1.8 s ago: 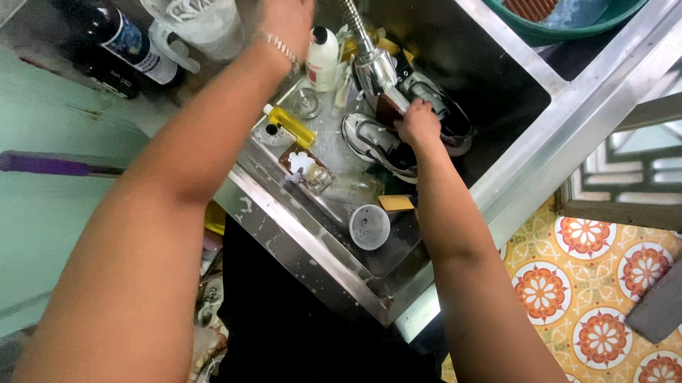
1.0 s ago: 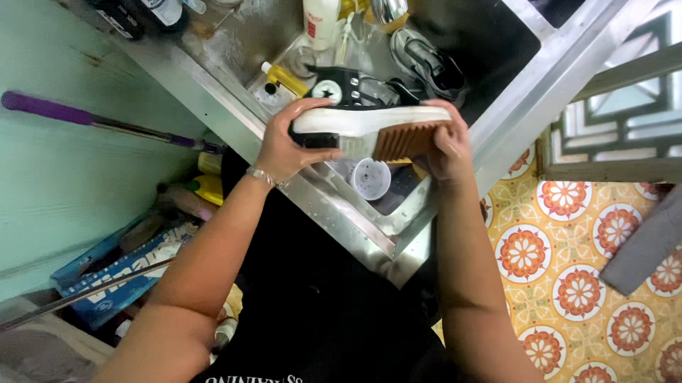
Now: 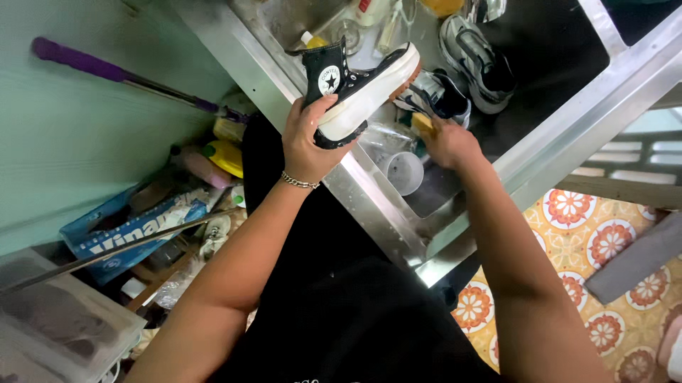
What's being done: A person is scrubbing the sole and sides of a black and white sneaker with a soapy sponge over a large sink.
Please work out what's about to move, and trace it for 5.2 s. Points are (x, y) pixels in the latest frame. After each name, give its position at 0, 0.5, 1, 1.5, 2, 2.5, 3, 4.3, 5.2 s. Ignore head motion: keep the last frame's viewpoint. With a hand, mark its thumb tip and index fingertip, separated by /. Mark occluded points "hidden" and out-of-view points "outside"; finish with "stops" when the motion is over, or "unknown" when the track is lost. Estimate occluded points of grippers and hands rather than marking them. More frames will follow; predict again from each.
black high-top sneaker with white platform sole: (359, 94) (360, 96) (368, 110) (425, 172) (429, 157) (426, 171) (433, 156) (429, 168) (425, 158)
yellow scrub brush: (423, 124) (433, 136) (448, 152) (440, 182) (407, 208) (440, 177) (418, 201) (428, 235) (416, 203)
left hand: (358, 123)/(338, 97) (363, 125)/(340, 98) (363, 156)/(356, 113) (418, 206)/(430, 141) (411, 201)/(418, 135) (403, 211)/(427, 139) (402, 207)/(422, 140) (411, 202)/(413, 138) (403, 208)/(419, 173)
right hand: (418, 135)/(432, 121) (394, 177)/(392, 174) (451, 172)/(444, 139) (456, 157)/(452, 174) (413, 176)/(413, 188) (454, 154)/(452, 173) (438, 171)/(434, 189) (429, 210)/(425, 168) (433, 174)/(434, 189)

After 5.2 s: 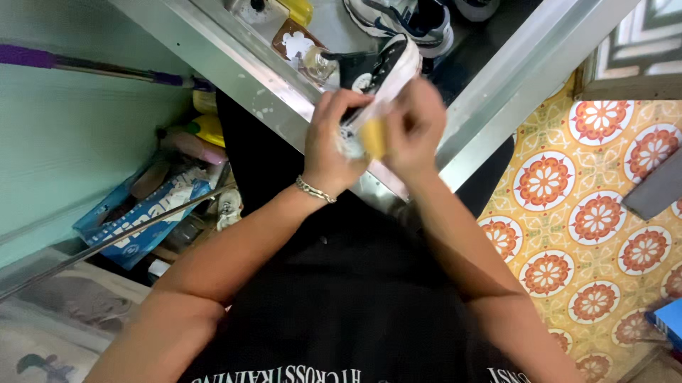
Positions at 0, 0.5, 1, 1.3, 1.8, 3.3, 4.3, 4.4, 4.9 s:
black high-top sneaker with white platform sole: (378, 85) (378, 86) (380, 96) (370, 101) (353, 144) (350, 146) (358, 148) (360, 144) (355, 143)
yellow scrub brush: (373, 138) (366, 151) (398, 108) (399, 86) (376, 151) (397, 96) (402, 106) (427, 73) (408, 117)
left hand: (368, 148)/(372, 103) (370, 142)/(369, 103) (370, 142)/(373, 109) (356, 149)/(354, 115) (349, 181)/(334, 151) (332, 196)/(309, 164) (347, 196)/(326, 154) (346, 192)/(324, 160) (344, 196)/(321, 158)
right hand: (387, 102)/(395, 119) (372, 110)/(385, 135) (415, 76)/(422, 103) (419, 52)/(432, 83) (380, 108)/(404, 131) (408, 55)/(428, 80) (413, 67)/(424, 88) (441, 38)/(459, 65) (422, 81)/(435, 100)

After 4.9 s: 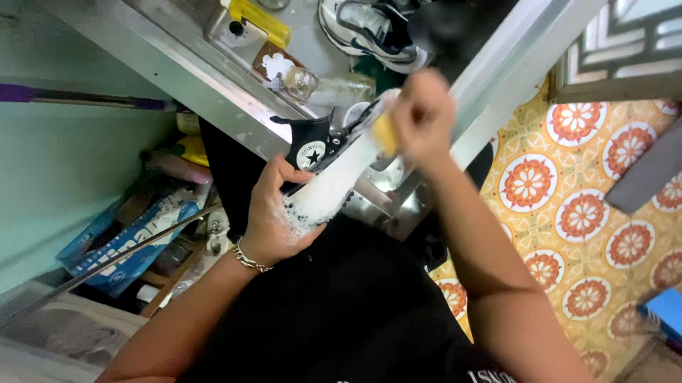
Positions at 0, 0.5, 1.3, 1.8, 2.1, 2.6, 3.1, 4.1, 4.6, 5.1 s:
black high-top sneaker with white platform sole: (335, 163) (336, 158) (339, 164) (338, 166) (339, 159) (327, 161) (297, 131) (355, 146) (343, 141) (383, 145)
yellow scrub brush: (385, 134) (374, 137) (362, 146) (388, 109) (406, 97) (449, 90) (426, 103) (449, 142) (415, 186) (478, 104)
left hand: (328, 215)/(302, 180) (327, 210)/(307, 173) (335, 204)/(320, 140) (332, 206)/(310, 158) (324, 207)/(306, 161) (281, 193)/(279, 173) (381, 184)/(384, 120) (433, 157)/(425, 114) (427, 187)/(431, 120) (408, 191)/(382, 173)
right hand: (395, 99)/(409, 117) (398, 102)/(408, 122) (375, 109)/(388, 134) (403, 73)/(418, 100) (419, 65)/(433, 89) (462, 61)/(460, 85) (433, 84)/(427, 74) (494, 80)/(496, 116) (452, 127)/(471, 172) (504, 59)/(504, 95)

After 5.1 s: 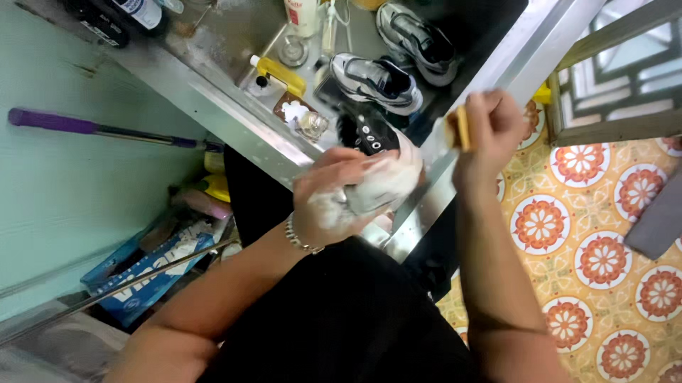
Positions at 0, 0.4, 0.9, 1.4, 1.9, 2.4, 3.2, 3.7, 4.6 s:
black high-top sneaker with white platform sole: (373, 154) (345, 148) (352, 156) (353, 152) (349, 157) (339, 151) (355, 156) (345, 172) (343, 177)
yellow scrub brush: (458, 129) (348, 196) (387, 168) (357, 209) (366, 185) (375, 166) (352, 182) (390, 151) (376, 163)
left hand: (395, 194)/(372, 177) (368, 197)/(358, 178) (364, 193)/(370, 172) (363, 195)/(350, 149) (353, 199)/(353, 180) (342, 196)/(342, 172) (346, 208)/(345, 203) (328, 221)/(309, 215) (328, 228)/(312, 219)
right hand: (475, 93)/(479, 121) (358, 157)/(367, 182) (403, 137)/(407, 159) (367, 167)/(371, 192) (382, 149)/(386, 170) (380, 133)/(394, 154) (357, 149)/(370, 168) (398, 122)/(407, 141) (383, 133)/(393, 152)

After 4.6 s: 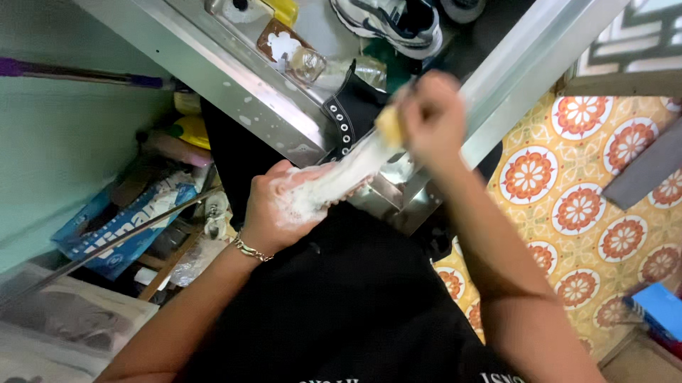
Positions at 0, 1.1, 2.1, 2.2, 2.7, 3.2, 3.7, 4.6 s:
black high-top sneaker with white platform sole: (354, 147) (353, 146) (333, 139) (335, 127) (322, 95) (319, 107) (374, 113) (370, 114)
yellow scrub brush: (390, 128) (393, 131) (431, 106) (448, 105) (411, 95) (384, 88) (413, 105) (415, 82)
left hand: (335, 206)/(317, 198) (336, 202)/(321, 193) (358, 149)/(319, 94) (355, 112)/(327, 62) (304, 17)/(290, 1) (299, 61)/(320, 43) (399, 2)/(396, 67) (353, 13)/(377, 67)
right hand: (402, 90)/(412, 116) (393, 96)/(410, 117) (475, 77)/(437, 90) (501, 73)/(432, 93) (365, 112)/(366, 108) (385, 111)/(377, 75) (395, 121)/(414, 91) (398, 106)/(404, 71)

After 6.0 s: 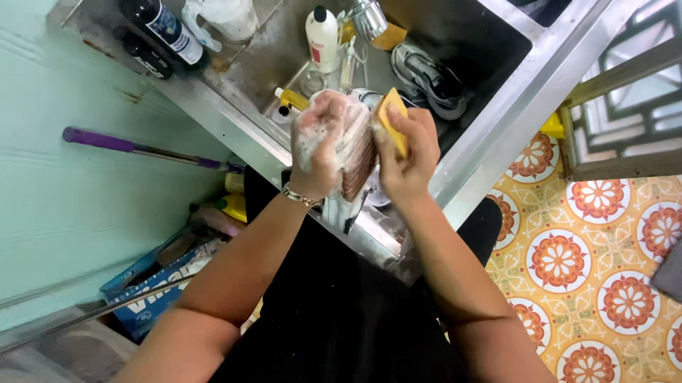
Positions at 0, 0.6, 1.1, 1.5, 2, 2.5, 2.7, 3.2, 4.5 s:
black high-top sneaker with white platform sole: (352, 157) (339, 154) (341, 156) (335, 150) (335, 145) (333, 154) (332, 143) (328, 151) (326, 149)
yellow scrub brush: (392, 121) (361, 158) (379, 135) (351, 164) (334, 180) (365, 142) (359, 155) (366, 148) (341, 181)
left hand: (345, 108)/(352, 122) (343, 111)/(346, 109) (336, 106)/(342, 108) (326, 107)/(335, 102) (327, 109)/(332, 98) (328, 108)/(330, 101) (353, 132)/(324, 86) (327, 123)/(305, 95) (319, 132)/(302, 99)
right hand: (382, 130)/(389, 113) (365, 177)/(370, 160) (372, 151)/(376, 131) (349, 170)/(351, 158) (326, 196)/(329, 176) (358, 160)/(364, 141) (349, 161)/(358, 149) (362, 159)/(370, 150) (342, 194)/(338, 185)

